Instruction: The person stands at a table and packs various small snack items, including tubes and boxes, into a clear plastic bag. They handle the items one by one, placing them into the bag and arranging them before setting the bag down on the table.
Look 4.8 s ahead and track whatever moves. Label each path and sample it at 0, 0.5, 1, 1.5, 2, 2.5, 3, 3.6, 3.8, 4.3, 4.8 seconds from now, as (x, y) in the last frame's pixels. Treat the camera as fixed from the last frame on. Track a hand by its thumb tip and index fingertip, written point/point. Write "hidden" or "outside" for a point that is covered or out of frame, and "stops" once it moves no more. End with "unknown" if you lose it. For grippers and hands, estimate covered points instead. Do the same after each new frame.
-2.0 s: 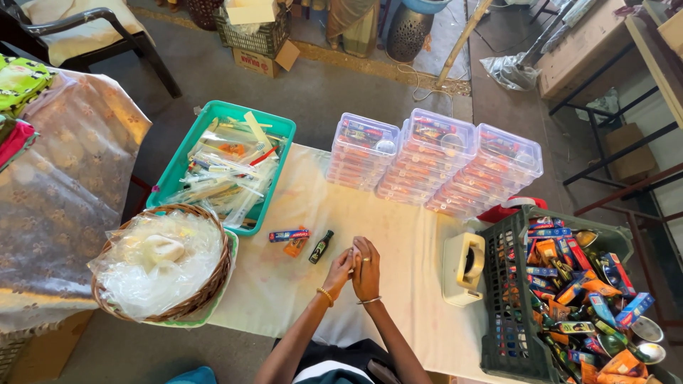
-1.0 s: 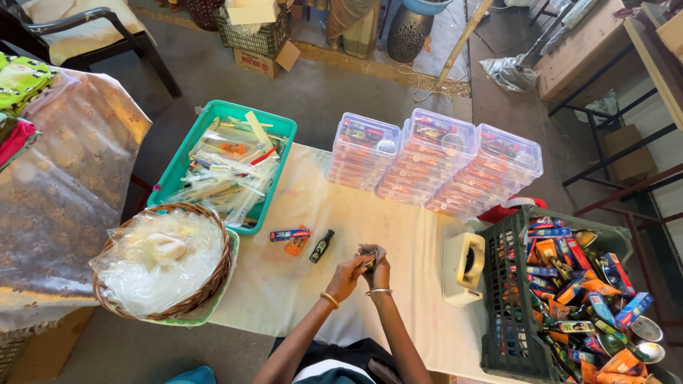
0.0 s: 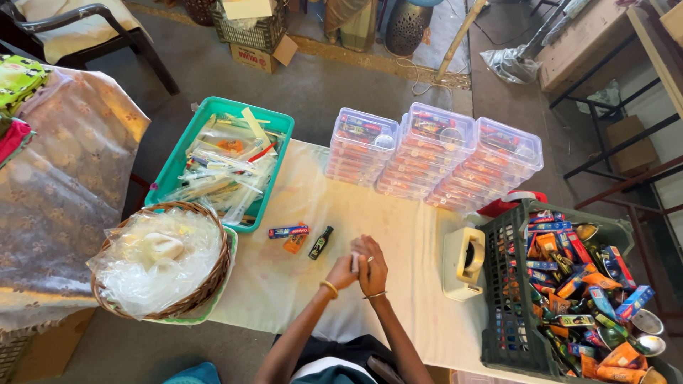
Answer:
brown wiping cloth: (355, 259) (369, 251) (358, 255) (360, 255) (362, 255) (360, 250) (360, 247) (357, 248) (359, 247) (359, 246) (365, 251)
left hand: (359, 270)/(359, 265) (358, 267)/(368, 251) (360, 266)/(357, 259) (351, 264)/(354, 251) (355, 275)/(360, 257) (356, 273)/(364, 250) stops

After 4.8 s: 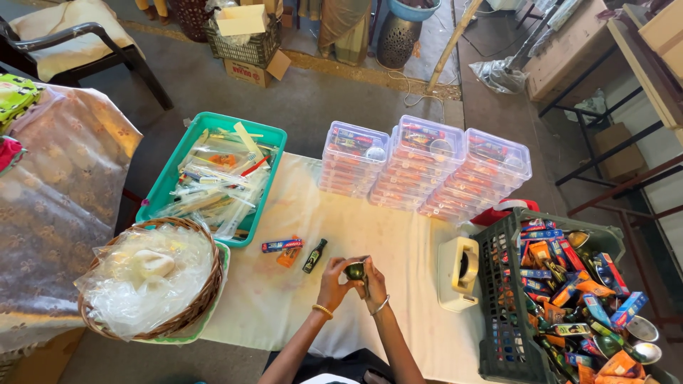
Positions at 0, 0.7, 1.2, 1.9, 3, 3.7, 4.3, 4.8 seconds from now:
brown wiping cloth: (362, 261) (355, 262) (357, 260) (361, 256) (353, 258) (345, 261) stops
left hand: (359, 282)/(355, 260) (356, 287)/(357, 270) (342, 264)/(352, 266) (354, 275)/(353, 254) (351, 269)/(354, 275) (341, 267)/(347, 273) (346, 272)/(349, 284) (352, 271)/(350, 272)
right hand: (370, 258)/(354, 262) (363, 260)/(350, 259) (353, 264)/(352, 249) (361, 267)/(361, 250) (361, 263)/(348, 251) (349, 265)/(341, 254) (341, 270)/(336, 259) (346, 269)/(344, 253)

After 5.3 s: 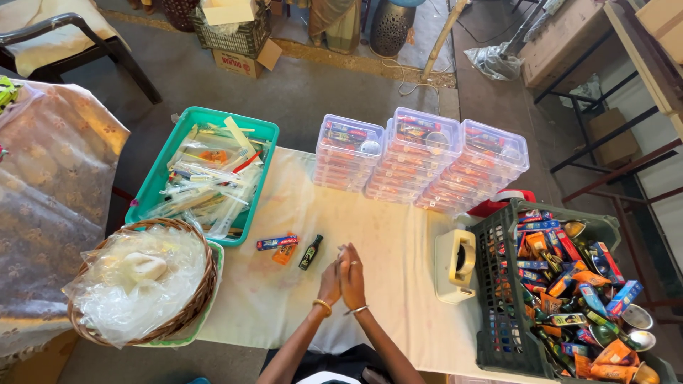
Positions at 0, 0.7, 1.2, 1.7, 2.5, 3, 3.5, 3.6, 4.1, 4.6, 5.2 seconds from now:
small round dark green bowl: hidden (346, 273) (328, 260) (309, 247) stops
brown wiping cloth: hidden hidden (426, 269) (419, 256) stops
clear plastic bag: hidden hidden hidden hidden hidden hidden (171, 249) (166, 254) (169, 255) (331, 221) (358, 229)
left hand: (343, 265)/(343, 258) (345, 280)/(348, 260) (316, 263)/(322, 255) (228, 257)/(237, 241) (185, 254)/(160, 235) (179, 252)/(161, 238) (167, 255)/(160, 239) (164, 254)/(158, 239) (161, 254)/(160, 239) (172, 252)/(152, 233) (342, 232)/(333, 210)
right hand: (351, 257)/(345, 246) (353, 266)/(346, 265) (398, 266)/(416, 262) (374, 283)/(390, 269) (188, 247)/(182, 227) (188, 248)/(180, 247) (173, 253)/(182, 250) (173, 251)/(183, 249) (191, 245)/(202, 244) (353, 225)/(354, 227) (374, 231)/(379, 218)

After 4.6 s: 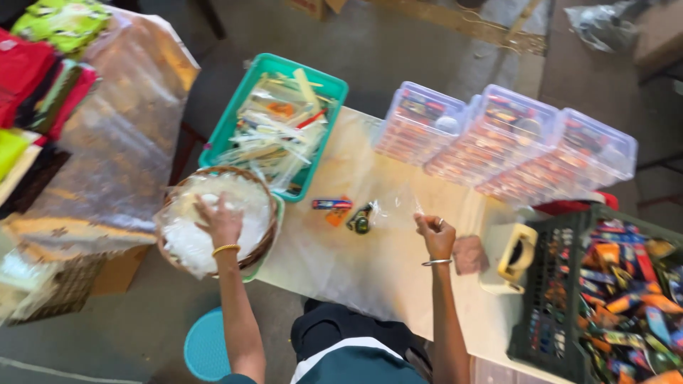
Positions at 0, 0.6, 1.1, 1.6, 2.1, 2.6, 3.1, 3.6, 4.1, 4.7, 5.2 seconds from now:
clear plastic bag: (395, 208) (421, 221) (410, 240) (405, 222) (413, 224) (414, 214) (403, 223) (408, 223) (409, 226) (402, 224) (397, 217)
left hand: (246, 212)/(230, 193) (403, 220)/(396, 195) (401, 228)/(404, 221) (388, 209)/(387, 209) (392, 216)/(388, 224) (395, 216)/(389, 219) (393, 227)/(392, 224) (390, 216)/(393, 218) (390, 216)/(394, 216) (382, 206)/(386, 205) (375, 204)/(379, 210)
right hand: (417, 217)/(417, 219) (438, 226)/(445, 214) (428, 226)/(425, 214) (432, 221)/(422, 223) (430, 225)/(430, 225) (436, 228)/(435, 231) (426, 234)/(423, 236) (432, 232)/(438, 233) (427, 231)/(432, 232) (423, 235)/(427, 236) (420, 238)/(414, 228)

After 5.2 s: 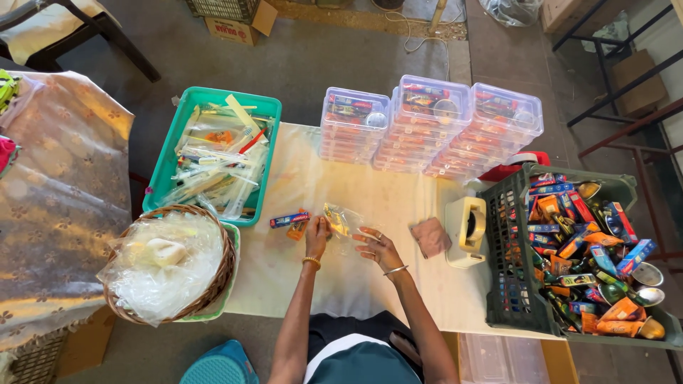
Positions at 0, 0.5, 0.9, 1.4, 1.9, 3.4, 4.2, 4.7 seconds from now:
small blue and red box: (289, 219) (289, 219) (289, 219) (289, 219) (289, 219) (362, 220) (356, 234) (351, 220)
small dark green bottle: (321, 219) (321, 219) (321, 219) (321, 219) (318, 216) (337, 233) stops
clear plastic bag: (345, 224) (357, 236) (350, 235) (344, 250) (278, 231) (301, 230) (315, 221) (324, 216)
left hand: (322, 216)/(328, 221) (334, 216)/(340, 207) (339, 218)/(343, 209) (328, 220)/(356, 207) (252, 223)/(247, 205) (270, 220)/(287, 216) (285, 216)/(304, 206) (323, 216)/(328, 196)
right hand: (369, 239)/(362, 230) (360, 239)/(348, 228) (351, 237)/(346, 218) (335, 248)/(332, 225) (310, 235)/(305, 225) (375, 234)/(376, 222) (369, 240)/(366, 230) (361, 235)/(372, 222)

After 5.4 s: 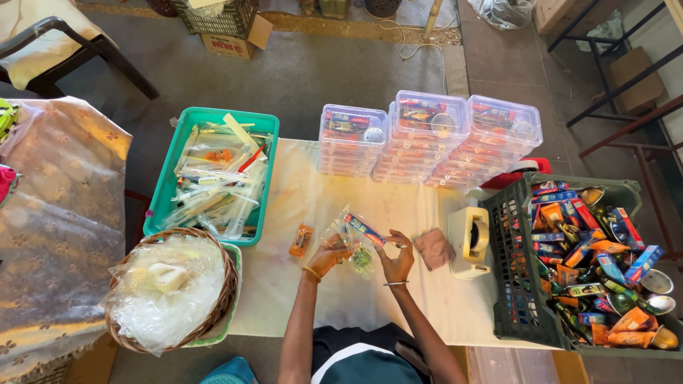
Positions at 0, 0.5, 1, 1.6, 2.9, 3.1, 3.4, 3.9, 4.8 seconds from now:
small blue and red box: (365, 229) (364, 237) (359, 237) (359, 238) (291, 224) (290, 228) (278, 228) (298, 227) (328, 229)
small dark green bottle: (338, 247) (338, 247) (338, 247) (338, 247) (338, 247) (338, 247) (338, 247) (323, 237) (375, 229)
clear plastic bag: (350, 243) (362, 257) (361, 259) (362, 261) (315, 243) (305, 245) (295, 238) (321, 246) (345, 251)
left hand: (349, 249)/(350, 234) (328, 239)/(332, 228) (345, 248)/(340, 227) (349, 252)/(346, 227) (284, 236)/(284, 226) (279, 244)/(281, 239) (273, 243)/(274, 238) (291, 240)/(296, 234) (318, 236)/(323, 233)
right hand: (376, 244)/(387, 237) (375, 247)/(384, 234) (373, 248)/(381, 236) (369, 246)/(382, 237) (314, 255)/(320, 239) (298, 260)/(298, 246) (319, 276)/(316, 257) (334, 242)/(340, 232) (382, 224)/(397, 217)

